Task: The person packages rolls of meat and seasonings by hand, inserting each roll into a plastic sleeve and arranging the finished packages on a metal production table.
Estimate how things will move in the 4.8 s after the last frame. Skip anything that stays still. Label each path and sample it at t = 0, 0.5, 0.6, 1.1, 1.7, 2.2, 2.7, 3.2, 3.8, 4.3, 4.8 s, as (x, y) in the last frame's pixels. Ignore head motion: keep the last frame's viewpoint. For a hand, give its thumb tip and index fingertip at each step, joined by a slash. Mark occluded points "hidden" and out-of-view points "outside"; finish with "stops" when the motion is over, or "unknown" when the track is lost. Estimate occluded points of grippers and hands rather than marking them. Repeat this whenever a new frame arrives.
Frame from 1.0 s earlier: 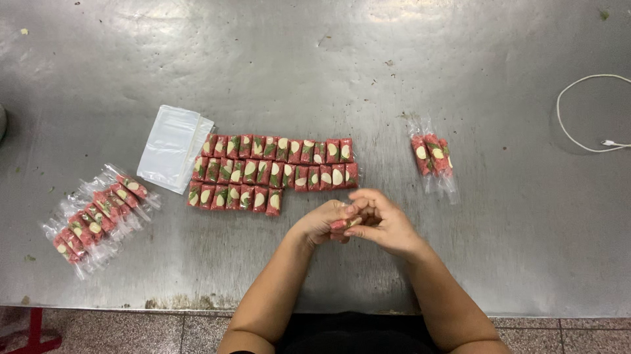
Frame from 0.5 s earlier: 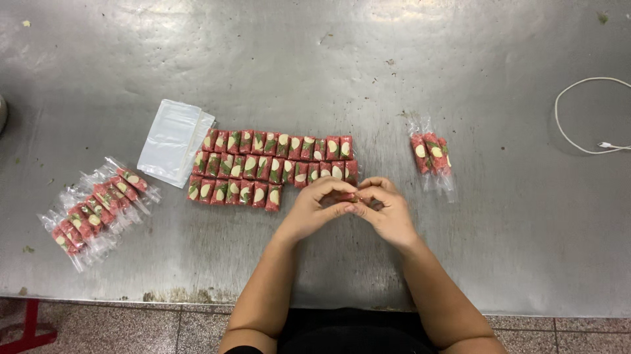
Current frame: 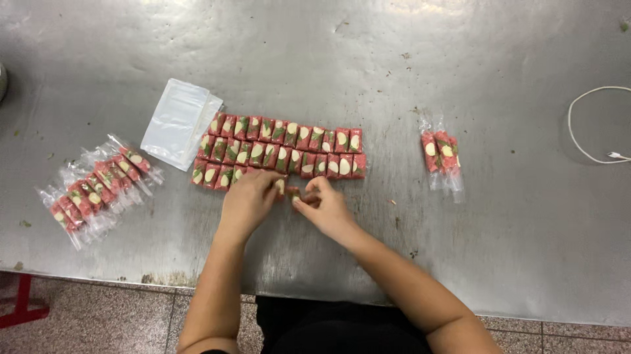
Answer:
meat roll in clear plastic sleeve: (431, 153) (431, 153) (431, 153) (429, 152) (349, 170) (373, 181) (355, 180) (351, 187) (366, 188) (372, 187) (368, 192)
left hand: (280, 185)/(279, 173) (290, 200)/(289, 181) (290, 199)/(289, 184) (335, 200)/(331, 183) (353, 170)/(360, 164) (364, 181)/(367, 164) (344, 179)/(360, 167) (351, 197)/(359, 175) (349, 178)/(371, 175) (345, 174)/(353, 191) (347, 180)/(345, 193)
right hand: (298, 201)/(309, 193) (298, 193)/(297, 185) (308, 194)/(309, 185) (419, 163)/(436, 162) (370, 185)/(395, 161) (403, 172)/(381, 181) (418, 178)/(411, 172) (406, 189)/(405, 184) (397, 186)/(383, 197) (402, 174)/(391, 185) (392, 180)/(378, 191)

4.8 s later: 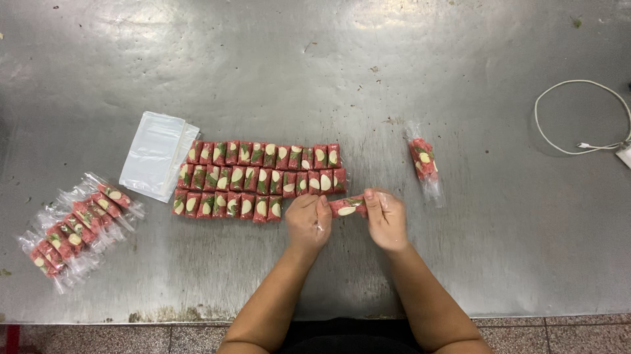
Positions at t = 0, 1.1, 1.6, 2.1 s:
right hand: (370, 192)/(358, 204) (361, 192)/(354, 201) (354, 212)/(344, 201) (348, 220)/(338, 212)

